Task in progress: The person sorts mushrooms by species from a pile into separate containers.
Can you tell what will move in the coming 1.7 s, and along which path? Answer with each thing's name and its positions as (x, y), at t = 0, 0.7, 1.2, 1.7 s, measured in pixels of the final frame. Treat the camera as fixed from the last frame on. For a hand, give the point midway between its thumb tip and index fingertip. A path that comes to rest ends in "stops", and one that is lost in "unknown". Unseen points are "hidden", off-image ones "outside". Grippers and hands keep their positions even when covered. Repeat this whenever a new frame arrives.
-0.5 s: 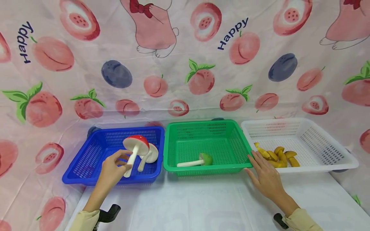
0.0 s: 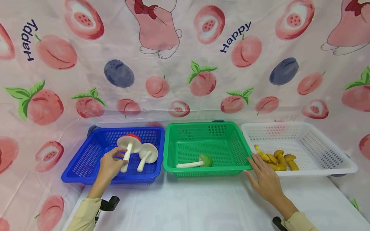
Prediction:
red-capped mushroom with white stem: (128, 148) (126, 152) (127, 156) hidden

